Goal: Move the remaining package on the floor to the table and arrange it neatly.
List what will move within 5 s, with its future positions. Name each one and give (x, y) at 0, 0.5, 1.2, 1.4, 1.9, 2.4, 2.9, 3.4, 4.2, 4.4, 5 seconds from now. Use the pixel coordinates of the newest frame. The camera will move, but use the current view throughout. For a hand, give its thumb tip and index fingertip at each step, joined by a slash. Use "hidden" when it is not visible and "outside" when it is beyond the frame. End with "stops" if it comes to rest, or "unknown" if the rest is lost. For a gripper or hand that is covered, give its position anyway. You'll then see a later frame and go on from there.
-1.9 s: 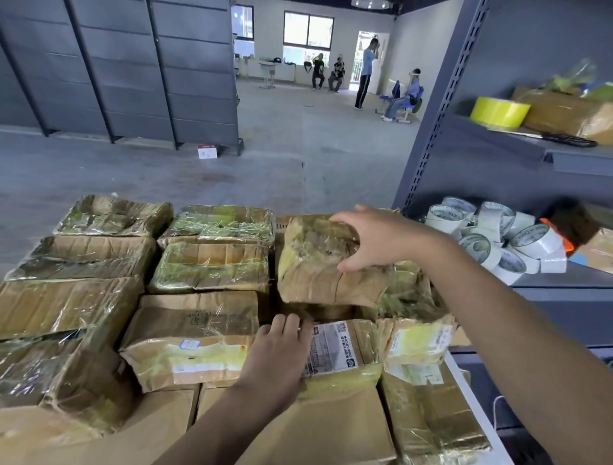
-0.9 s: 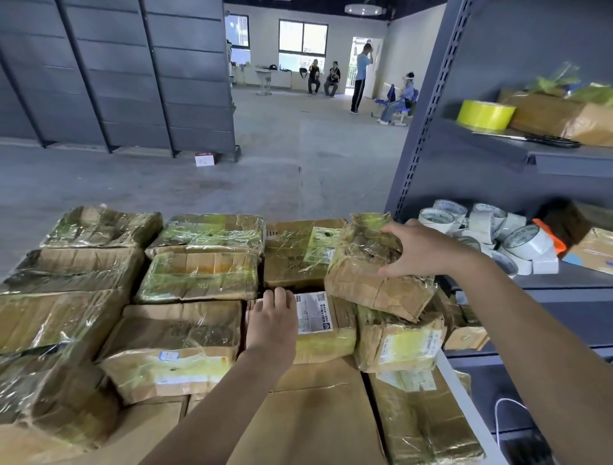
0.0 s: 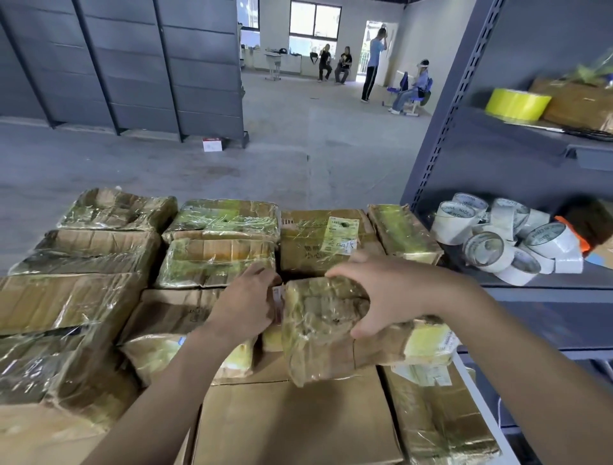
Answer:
crumpled tape-covered cardboard parcel: (337, 328) (319, 359) (296, 363) (292, 364) (263, 409) (255, 400) (183, 393) (178, 392) (200, 384) (200, 384) hidden
left hand: (264, 295)/(275, 277) (250, 299)/(261, 292) (220, 308)/(233, 305) (224, 325)/(230, 329) (198, 354)/(213, 343) (206, 424)/(223, 377) (98, 417)/(111, 398) (82, 427)/(81, 375) outside outside unknown
right hand: (348, 337)/(322, 271) (327, 372)/(312, 315) (301, 377)/(292, 314) (299, 378)/(290, 313) (271, 425)/(266, 353) (271, 426)/(261, 364) (194, 407)/(203, 359) (182, 418)/(198, 367) outside outside outside

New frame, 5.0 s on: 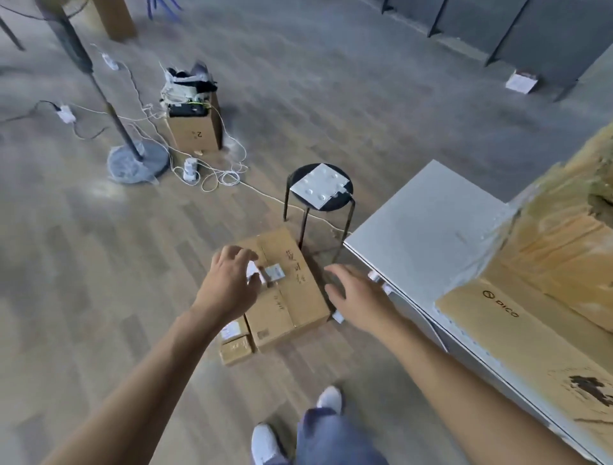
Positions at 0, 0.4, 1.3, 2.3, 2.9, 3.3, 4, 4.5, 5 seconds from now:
cardboard box with red-stamped label and 6131 sticker: (233, 329) (233, 329) (233, 329) (231, 325) (229, 333) (221, 275) (326, 266) (530, 429) outside
small cardboard box with 247 label and 6767 sticker: (254, 274) (254, 274) (248, 275) (256, 299) (257, 298) (257, 298) (257, 298) (257, 298) hidden
left hand: (254, 276)/(254, 256) (209, 264)/(210, 255) (217, 288)/(222, 285) (220, 314)/(223, 310) (216, 327)/(218, 329) (196, 266)/(193, 262) (275, 268)/(284, 239) outside/(527, 429) outside
right hand: (329, 282)/(326, 265) (266, 261)/(266, 256) (238, 293)/(253, 276) (238, 320)/(241, 309) (233, 325)/(239, 319) (214, 266)/(219, 257) (319, 279)/(341, 271) outside outside

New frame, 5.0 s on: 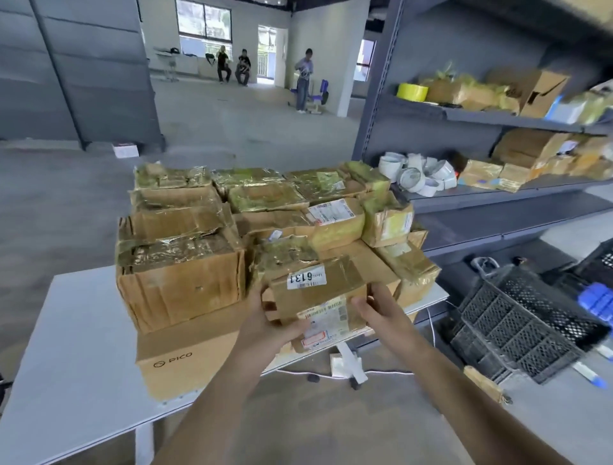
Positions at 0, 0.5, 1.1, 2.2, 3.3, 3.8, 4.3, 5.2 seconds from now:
cardboard box with red-stamped label and 6131 sticker: (318, 304) (366, 237) (354, 228) (361, 219) (362, 240) (361, 240) (360, 232) (379, 225)
left hand: (313, 325)/(279, 277) (355, 255)/(341, 243) (311, 239)/(308, 222) (328, 224)/(322, 220) (341, 225)/(327, 220) (341, 233)/(335, 238) (339, 224)/(325, 217) (375, 240)/(360, 212)
right hand: (352, 299)/(354, 294) (384, 245)/(382, 246) (342, 243)/(326, 211) (367, 237)/(357, 195) (369, 248)/(358, 244) (361, 231)/(355, 250) (373, 250)/(358, 232) (383, 254)/(370, 222)

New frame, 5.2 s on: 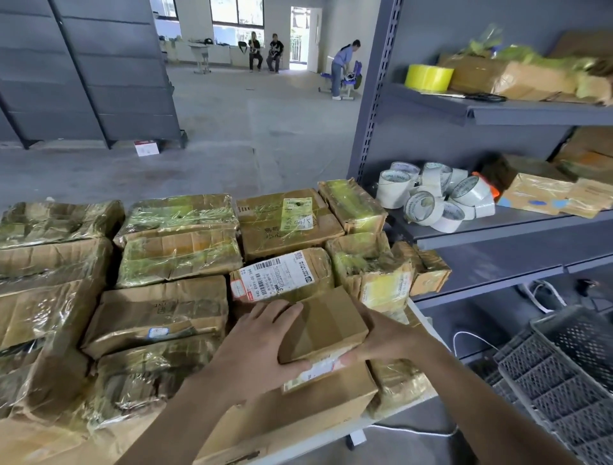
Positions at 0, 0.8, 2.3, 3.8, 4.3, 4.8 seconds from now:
cardboard box with red-stamped label and 6131 sticker: (321, 336) (415, 307) (417, 312) stops
left hand: (314, 358)/(304, 295) (412, 312)/(382, 274) (273, 383)/(253, 334) outside outside outside
right hand: (340, 365)/(331, 299) (428, 283)/(423, 271) (277, 339)/(265, 301) outside outside outside

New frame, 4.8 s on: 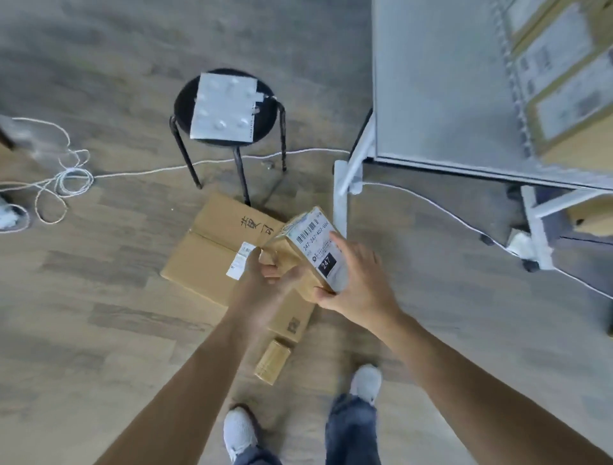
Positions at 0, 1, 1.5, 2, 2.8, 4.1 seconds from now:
small cardboard box with 247 label and 6767 sticker: (308, 253) hidden outside outside outside outside
right hand: (310, 294)/(329, 233) outside unknown

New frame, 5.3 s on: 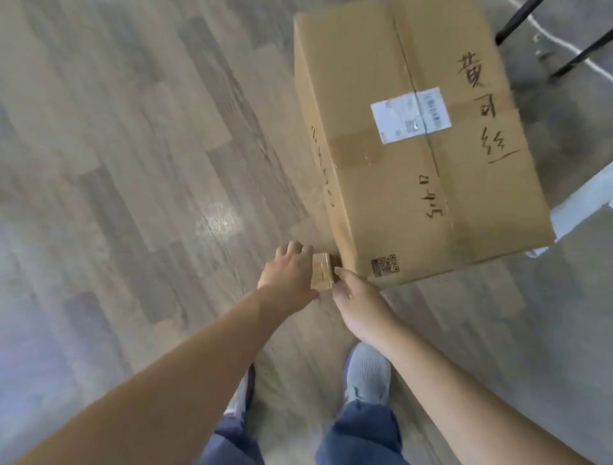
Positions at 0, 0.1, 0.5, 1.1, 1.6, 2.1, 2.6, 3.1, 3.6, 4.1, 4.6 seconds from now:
left hand: (320, 294)/(310, 245) (309, 302)/(304, 248) (314, 293)/(307, 246) unknown
right hand: (336, 283)/(330, 265) (335, 286)/(332, 264) (340, 288)/(342, 251) unknown

